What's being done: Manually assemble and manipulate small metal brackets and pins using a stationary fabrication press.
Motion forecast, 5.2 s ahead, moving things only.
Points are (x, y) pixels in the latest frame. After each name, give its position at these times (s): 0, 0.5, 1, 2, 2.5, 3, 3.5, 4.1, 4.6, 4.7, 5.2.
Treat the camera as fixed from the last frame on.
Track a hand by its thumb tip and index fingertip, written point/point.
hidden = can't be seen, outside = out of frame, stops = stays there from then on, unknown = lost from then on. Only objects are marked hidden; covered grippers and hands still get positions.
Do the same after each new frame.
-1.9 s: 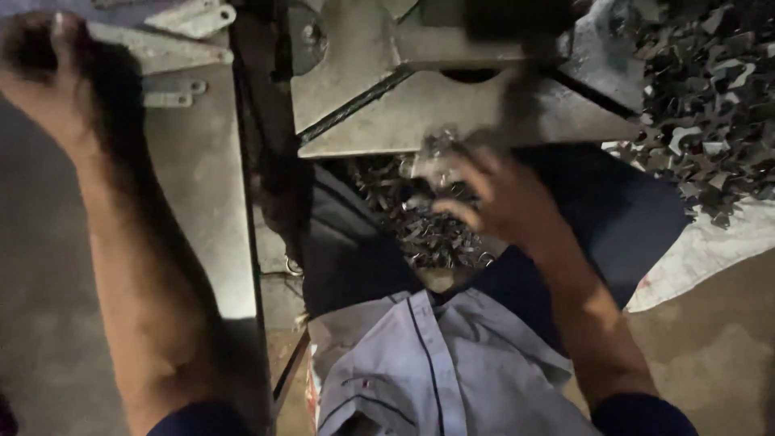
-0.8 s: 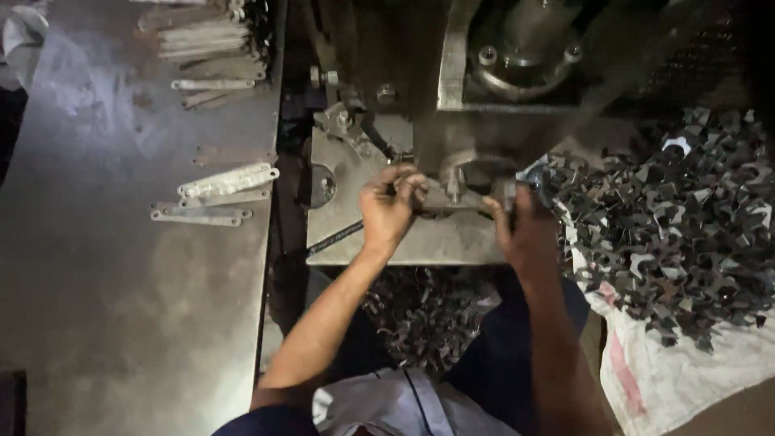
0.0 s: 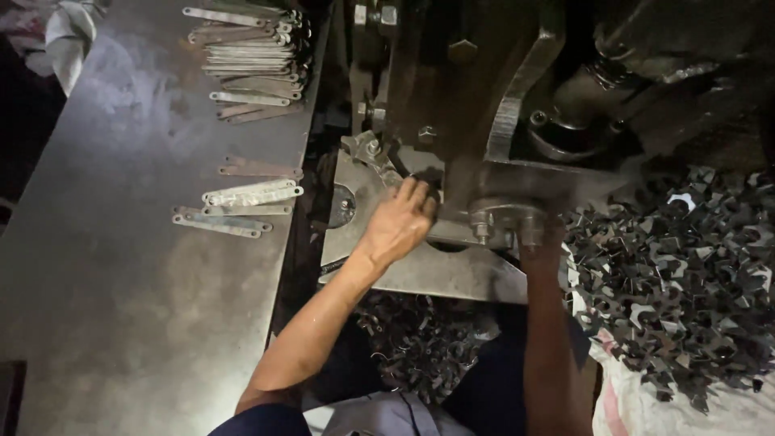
flat metal strip: (220, 220) (220, 220) (236, 230) (443, 205) (452, 198) hidden hidden hidden hidden hidden hidden
flat metal strip: (252, 191) (252, 191) (252, 191) (252, 191) (252, 191) (236, 200) (272, 184) (443, 207) (452, 200) (436, 181) hidden
flat metal strip: (216, 226) (216, 226) (216, 226) (216, 226) (216, 226) (216, 226) (216, 226) (216, 226) (216, 226) (216, 226) (230, 241)
left hand: (421, 216)/(424, 199) (353, 228)/(364, 206) (195, 236)/(194, 219) (410, 193)/(415, 187) (422, 203)/(422, 191) (220, 215)/(220, 195) (231, 193)/(236, 179) (411, 188)/(412, 182) (416, 202)/(421, 183) (400, 207)/(411, 184) (197, 254)/(191, 238)
right hand: (520, 226)/(546, 210) (526, 235)/(538, 217) (514, 277)/(519, 274) (488, 231)/(475, 236) (522, 207)/(535, 199) (511, 271)/(513, 261) (496, 271)/(500, 263) (486, 226)/(474, 220) (506, 213)/(528, 201) (510, 215)/(530, 207) (501, 274)/(508, 267)

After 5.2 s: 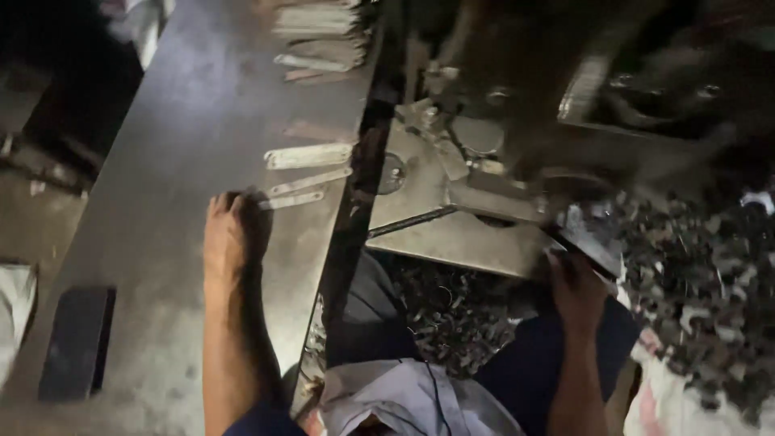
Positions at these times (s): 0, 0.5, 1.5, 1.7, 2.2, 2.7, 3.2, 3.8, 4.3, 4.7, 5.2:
flat metal strip: (288, 200) (314, 193) (515, 185) (491, 164) (492, 181) (493, 200) (493, 222) (493, 222) (493, 222) (498, 228) (479, 251)
flat metal strip: (257, 207) (257, 207) (257, 207) (257, 207) (286, 193) (364, 190) (510, 179) (506, 236) stops
flat metal strip: (310, 182) (310, 182) (310, 182) (310, 182) (310, 182) (310, 182) (310, 182) (310, 182) (312, 163) (438, 198) (517, 179)
left hand: (255, 210)/(251, 195) (282, 183)/(285, 176) (473, 178)/(477, 163) (436, 185)/(450, 164) (274, 197)/(265, 193) (334, 181)/(344, 163) (480, 160)/(482, 156) (409, 191)/(417, 169) (284, 188)/(277, 172) (420, 176)/(423, 168) (482, 170)/(486, 163)
right hand: (555, 261)/(563, 254) (544, 261)/(546, 251) (592, 202)/(588, 192) (581, 206)/(597, 193) (565, 260)/(575, 253) (531, 269)/(533, 256) (547, 215)/(537, 206) (586, 222)/(599, 209) (549, 261)/(555, 252) (518, 220)/(533, 201) (575, 201)/(584, 194)

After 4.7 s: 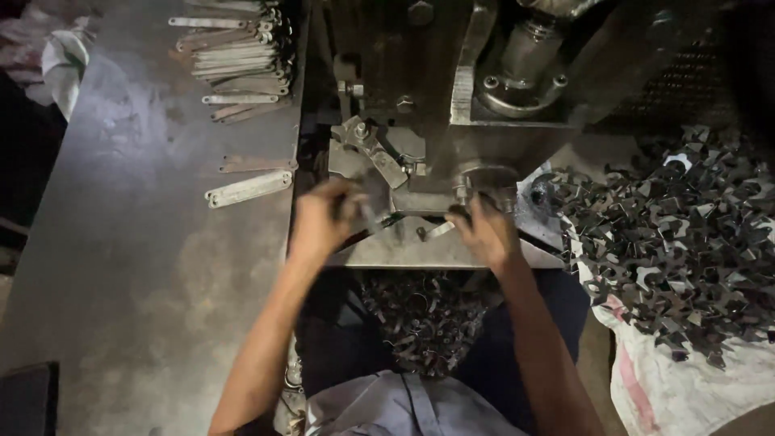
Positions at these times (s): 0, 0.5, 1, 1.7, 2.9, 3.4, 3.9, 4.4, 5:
flat metal strip: (438, 230) (425, 258) stops
flat metal strip: (368, 214) (446, 181) (425, 172) hidden hidden hidden hidden hidden hidden
flat metal strip: (248, 188) (248, 188) (248, 188) (263, 170) (431, 170) hidden hidden hidden hidden
flat metal strip: hidden hidden hidden hidden (228, 189) (246, 185) (246, 178) (408, 213) (447, 184)
left hand: (352, 195)/(353, 186) (412, 178)/(415, 170) (324, 196)/(325, 179) (242, 192)/(245, 180) (292, 190)/(294, 171) (215, 204)/(209, 198) (186, 189)/(190, 180) (359, 186)/(364, 176) (413, 180)/(413, 167)
right hand: (458, 219)/(469, 198) (508, 191)/(515, 183) (533, 217)/(539, 204) (477, 242)/(481, 226) (541, 230)/(545, 228) (506, 247)/(511, 239) (500, 251)/(503, 243) (454, 212)/(463, 211) (516, 197)/(510, 188)

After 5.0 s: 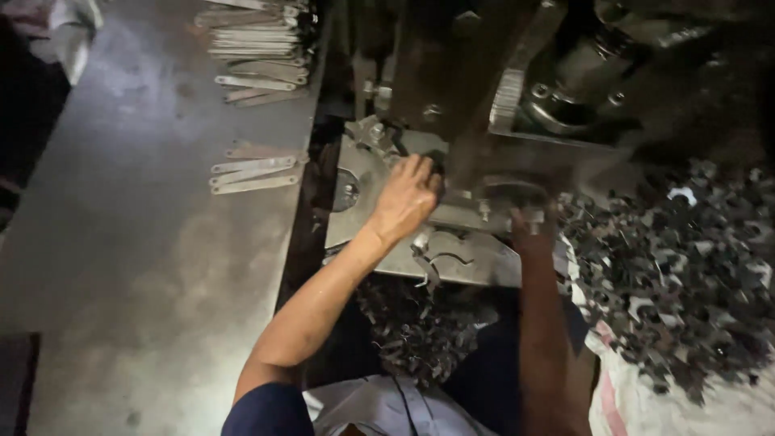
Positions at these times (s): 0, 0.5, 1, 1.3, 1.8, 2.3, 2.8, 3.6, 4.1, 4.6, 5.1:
flat metal strip: (253, 165) (256, 174) (271, 172) (422, 226) (466, 197) hidden hidden hidden hidden hidden hidden
flat metal strip: (252, 174) (252, 174) (252, 174) (252, 174) (252, 174) (252, 174) (275, 175) (464, 198) (441, 182) hidden hidden
flat metal strip: (254, 185) (254, 185) (254, 185) (254, 185) (254, 185) (254, 185) (254, 185) (254, 185) (254, 185) (266, 178) (405, 221)
left hand: (430, 192)/(430, 180) (234, 200)/(233, 181) (238, 187)/(239, 174) (388, 193)/(392, 185) (432, 193)/(431, 182) (249, 182)/(242, 154) (238, 189)/(225, 163) (433, 193)/(440, 179) (336, 205)/(335, 191) (227, 202)/(224, 191) (384, 201)/(391, 189)
right hand: (525, 218)/(520, 209) (526, 276)/(529, 268) (496, 273)/(496, 259) (474, 238)/(483, 229) (528, 217)/(539, 204) (530, 266)/(527, 262) (509, 272)/(509, 261) (525, 217)/(539, 203) (545, 241)/(546, 231) (519, 269)/(525, 260) (466, 237)/(476, 225)

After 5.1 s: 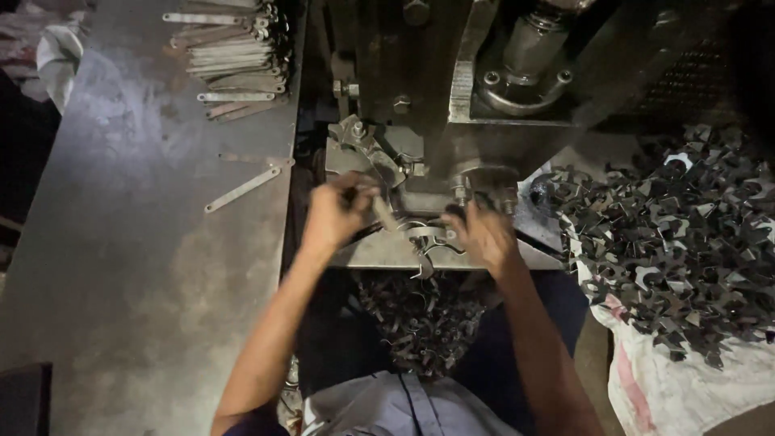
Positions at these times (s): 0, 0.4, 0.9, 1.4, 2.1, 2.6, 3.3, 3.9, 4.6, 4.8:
flat metal strip: (385, 214) (450, 180) (426, 172) hidden hidden hidden hidden hidden hidden hidden
flat metal strip: (242, 190) (242, 190) (242, 190) (247, 184) (436, 190) (442, 179) hidden hidden hidden hidden
rusty metal strip: (256, 159) (256, 159) (256, 159) (256, 159) (256, 159) (256, 159) (259, 158) (435, 195) hidden hidden
left hand: (365, 196)/(371, 183) (416, 173)/(418, 166) (328, 215)/(331, 194) (228, 202)/(216, 197) (407, 177)/(410, 171) (393, 191)/(399, 169) (226, 172)/(221, 158) (400, 178)/(403, 172) (377, 194)/(381, 177) (287, 189)/(285, 167)
right hand: (453, 224)/(462, 211) (506, 202)/(518, 186) (516, 218)/(528, 204) (495, 257)/(498, 246) (483, 215)/(473, 220) (507, 200)/(521, 184) (501, 257)/(505, 250) (476, 209)/(467, 224) (524, 206)/(543, 189) (520, 242)/(525, 231)

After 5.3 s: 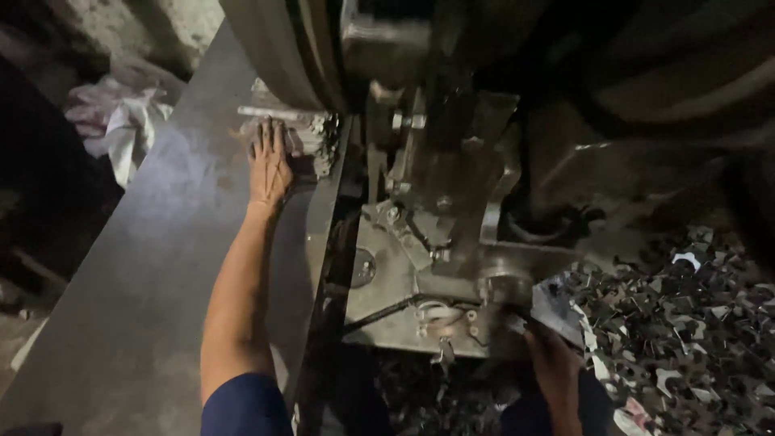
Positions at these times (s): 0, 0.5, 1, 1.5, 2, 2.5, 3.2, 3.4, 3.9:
bunch of flat metal strips: (294, 145) (273, 153) (281, 152) (286, 156) (282, 179) (280, 236) (265, 251) stops
flat metal strip: hidden hidden hidden hidden hidden (313, 187) (357, 204) (348, 213) (340, 220)
left hand: (282, 157)/(278, 127) (301, 146)/(289, 119) (318, 136)/(301, 108) (325, 148)/(295, 107) (321, 171)/(298, 136) (307, 235)/(300, 197) (342, 240)/(338, 214) (333, 251)/(336, 209) (336, 221)/(341, 209)

